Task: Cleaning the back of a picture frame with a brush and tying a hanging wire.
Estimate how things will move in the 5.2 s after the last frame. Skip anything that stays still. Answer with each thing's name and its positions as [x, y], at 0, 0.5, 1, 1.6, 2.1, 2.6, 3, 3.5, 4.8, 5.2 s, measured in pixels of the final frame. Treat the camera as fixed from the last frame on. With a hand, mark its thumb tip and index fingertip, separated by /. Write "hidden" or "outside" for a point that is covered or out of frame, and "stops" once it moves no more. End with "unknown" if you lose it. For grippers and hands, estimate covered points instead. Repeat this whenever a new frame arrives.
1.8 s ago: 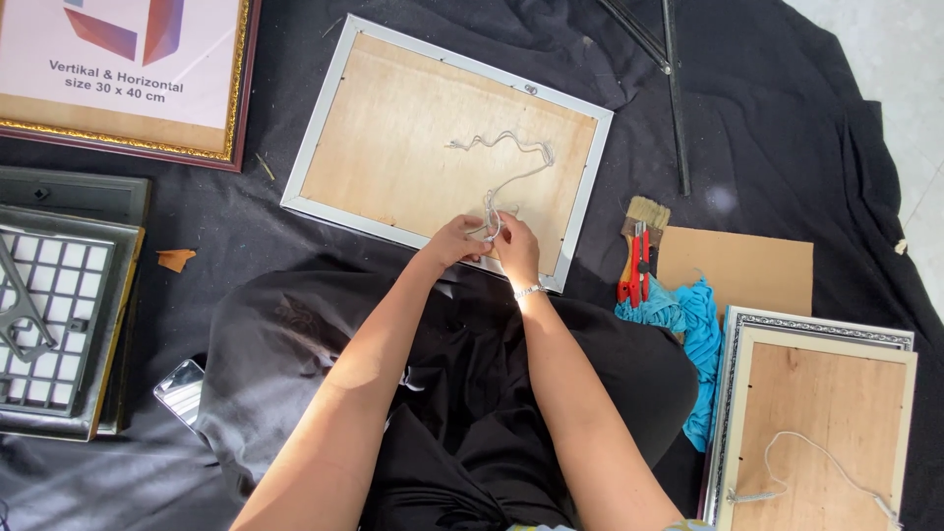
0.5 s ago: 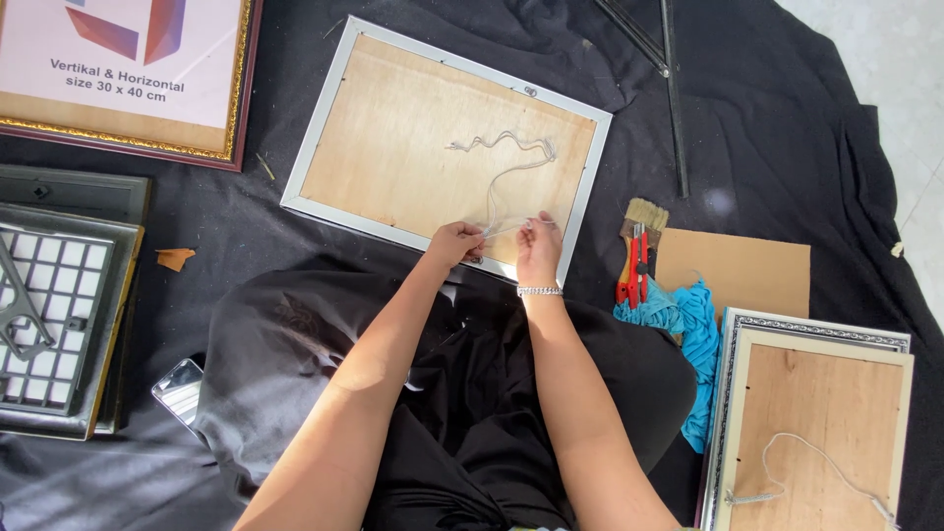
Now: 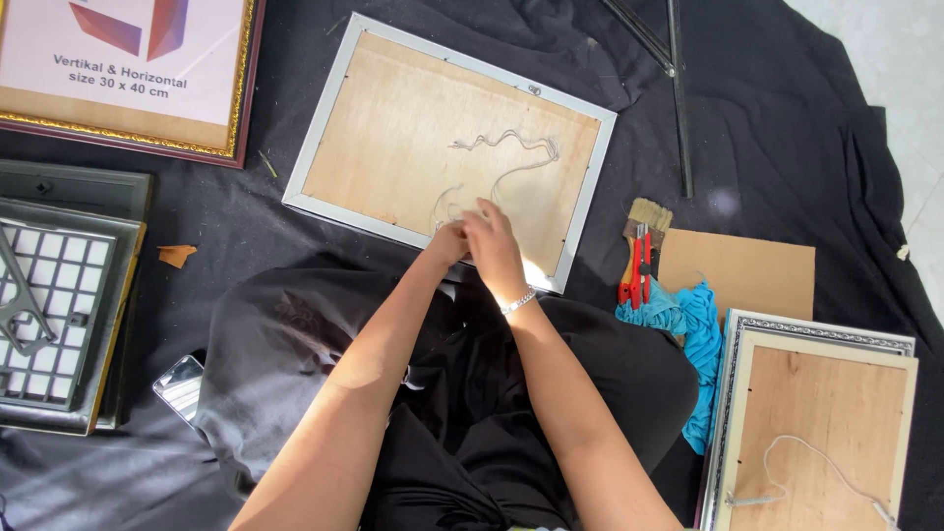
right hand: [469, 230]/[462, 218] [498, 225]/[494, 213] [509, 216]/[509, 217] [544, 232]/[557, 228] [547, 229]/[549, 224] [531, 202]/[529, 198] [498, 217]/[490, 207] [494, 227]/[488, 222] [490, 236]/[491, 217] [507, 235]/[510, 230]

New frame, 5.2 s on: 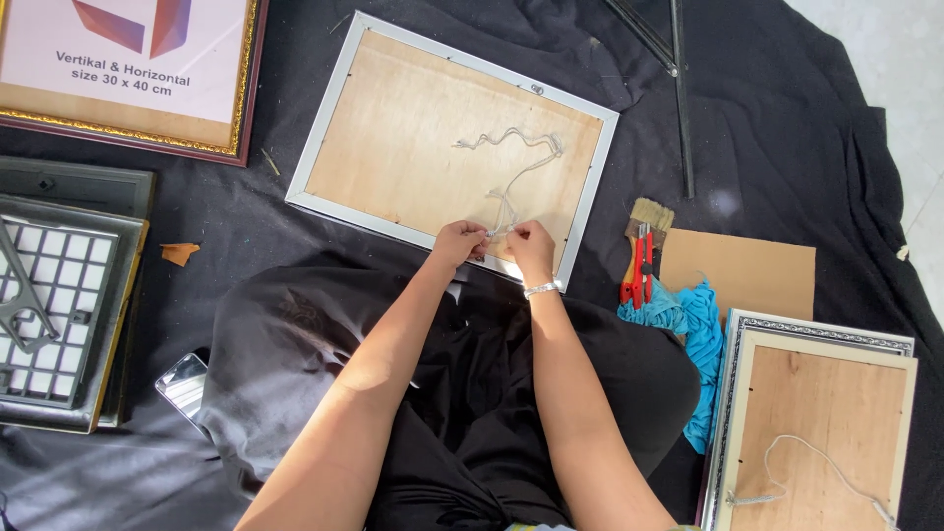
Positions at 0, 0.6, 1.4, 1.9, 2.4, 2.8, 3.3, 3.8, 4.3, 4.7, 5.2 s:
white hanging wire: [506, 193] [495, 192] [490, 194] [489, 192] [498, 191] [495, 194] [487, 190] [496, 188] [489, 191] [497, 193] [507, 199]
left hand: [482, 233]/[484, 231] [479, 231]/[482, 232] [487, 238]/[487, 232] [485, 234]/[482, 235] [487, 235]/[490, 237] [487, 233]/[489, 232] [483, 234]/[484, 226] [488, 239]/[490, 239] [481, 228]/[483, 232] [487, 234]/[488, 243] [497, 241]/[496, 246]
right hand: [509, 236]/[513, 231] [512, 225]/[513, 217] [499, 227]/[499, 222] [473, 224]/[466, 223] [502, 221]/[497, 193] [518, 227]/[515, 219] [499, 235]/[506, 235] [484, 208]/[480, 197] [498, 227]/[495, 217] [483, 222]/[483, 208] [492, 228]/[482, 222]

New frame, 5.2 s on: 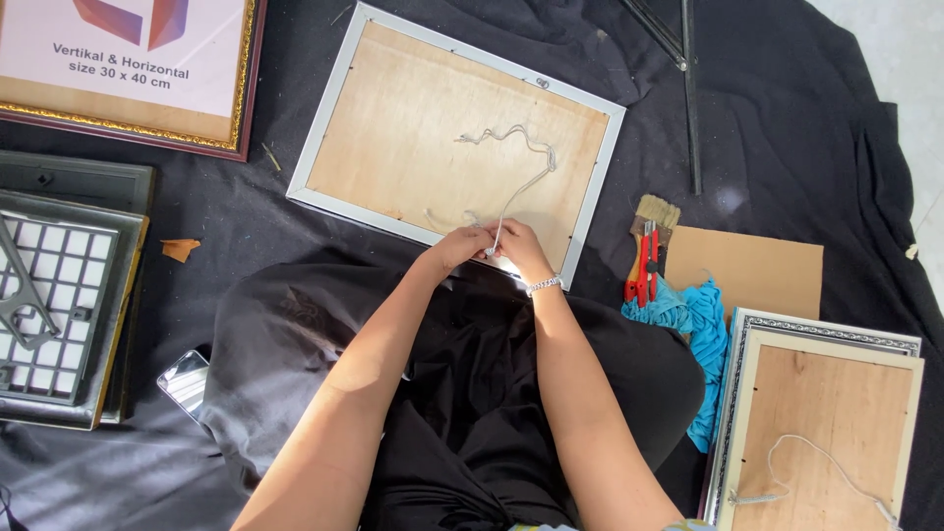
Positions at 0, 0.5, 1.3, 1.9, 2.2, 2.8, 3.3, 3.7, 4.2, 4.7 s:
white hanging wire: [510, 199] [491, 194] [483, 189] [484, 190] [482, 190] [484, 193] [490, 194] [494, 193] [494, 192] [501, 195]
left hand: [500, 241]/[499, 247] [494, 238]/[496, 232] [482, 226]/[482, 225] [488, 236]/[492, 229] [492, 236]/[492, 233] [495, 238]/[495, 235] [497, 243]/[499, 236] [499, 237]/[502, 236] [491, 228]/[493, 231] [496, 244]/[496, 229]
right hand: [495, 228]/[485, 223] [521, 213]/[533, 191] [485, 247]/[491, 236] [522, 215]/[521, 201] [493, 218]/[492, 210] [489, 221]/[491, 214] [529, 206]/[521, 191] [499, 217]/[492, 214] [535, 214]/[535, 204] [530, 220]/[532, 216]

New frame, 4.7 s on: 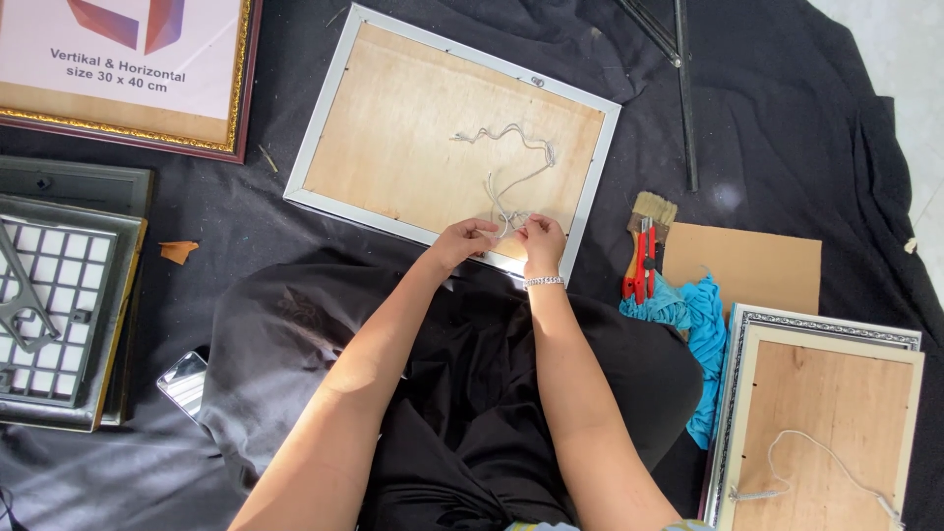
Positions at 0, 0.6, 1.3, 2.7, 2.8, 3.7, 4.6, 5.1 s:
right hand: [530, 219]/[532, 215] [545, 203]/[546, 193] [519, 219]/[515, 212] [491, 231]/[478, 225] [488, 236]/[482, 224] [504, 214]/[505, 202] [485, 219]/[486, 215] [494, 214]/[486, 199]

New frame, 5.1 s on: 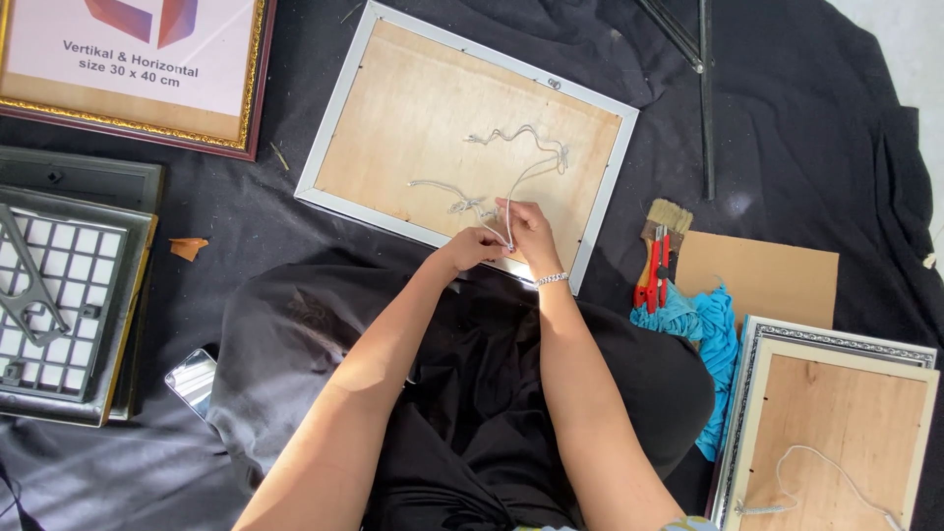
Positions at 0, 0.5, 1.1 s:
right hand: [505, 213]/[498, 198] [503, 221]/[498, 214] [557, 208]/[555, 193]

